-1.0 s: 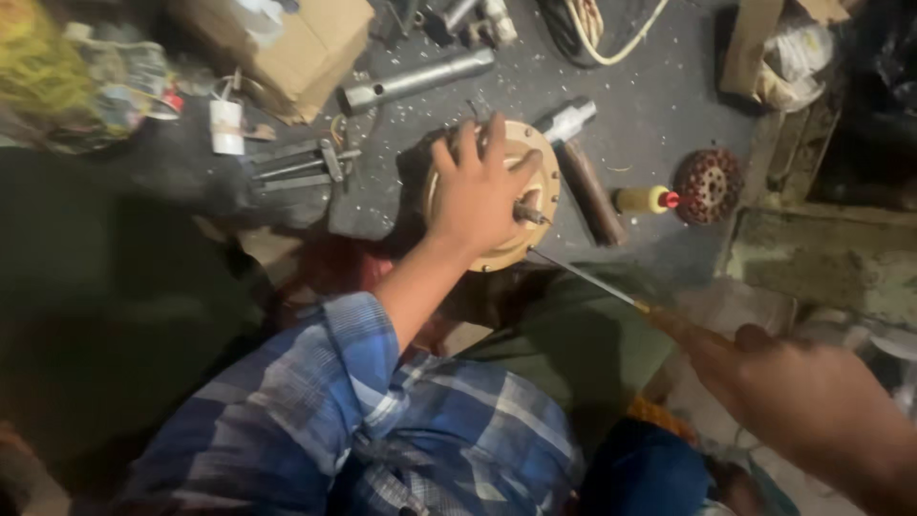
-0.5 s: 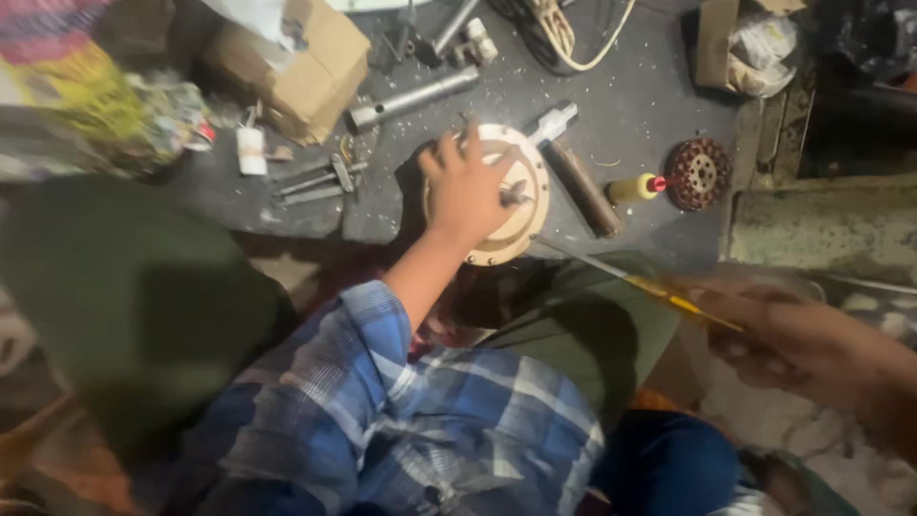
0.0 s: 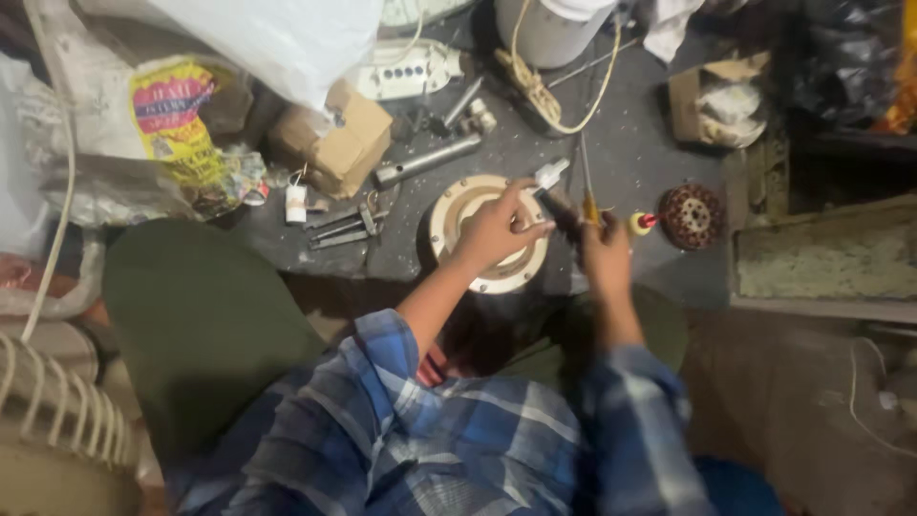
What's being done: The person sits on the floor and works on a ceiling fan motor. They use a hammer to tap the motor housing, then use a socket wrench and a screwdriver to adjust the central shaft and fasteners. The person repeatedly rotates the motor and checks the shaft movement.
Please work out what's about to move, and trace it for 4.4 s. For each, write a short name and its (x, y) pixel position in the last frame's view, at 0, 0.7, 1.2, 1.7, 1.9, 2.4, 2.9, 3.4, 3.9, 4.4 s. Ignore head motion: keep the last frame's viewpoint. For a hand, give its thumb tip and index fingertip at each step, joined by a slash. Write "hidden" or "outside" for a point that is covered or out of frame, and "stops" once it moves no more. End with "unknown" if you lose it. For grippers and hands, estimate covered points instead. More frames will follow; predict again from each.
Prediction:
round tan ceiling fan motor: (489, 234) (603, 331) (554, 371) (489, 359) (440, 297) (418, 204) (409, 139) (416, 116) (415, 159) (544, 351)
yellow-handled screwdriver: (589, 198) (606, 156) stops
hammer with wooden handle: (557, 201) (557, 201) (557, 201) (557, 201) (557, 210) (524, 232) (672, 312) (649, 348) (545, 222) (647, 210)
left hand: (542, 226)/(528, 189) (685, 307)/(657, 282) (674, 357)/(627, 229) (533, 295)/(507, 270) (479, 239)/(461, 213) (420, 107)/(393, 90) (384, 8)/outside outside (404, 33)/(368, 13) (591, 269)/(565, 247)
right hand: (587, 215)/(602, 209) (534, 265)/(528, 248) (555, 334)/(549, 292) (498, 243)/(516, 212) (509, 197)/(542, 177) (488, 214)/(504, 220) (537, 257)/(553, 254) (478, 290)/(484, 289) (511, 202)/(538, 198) (442, 207)/(466, 178)

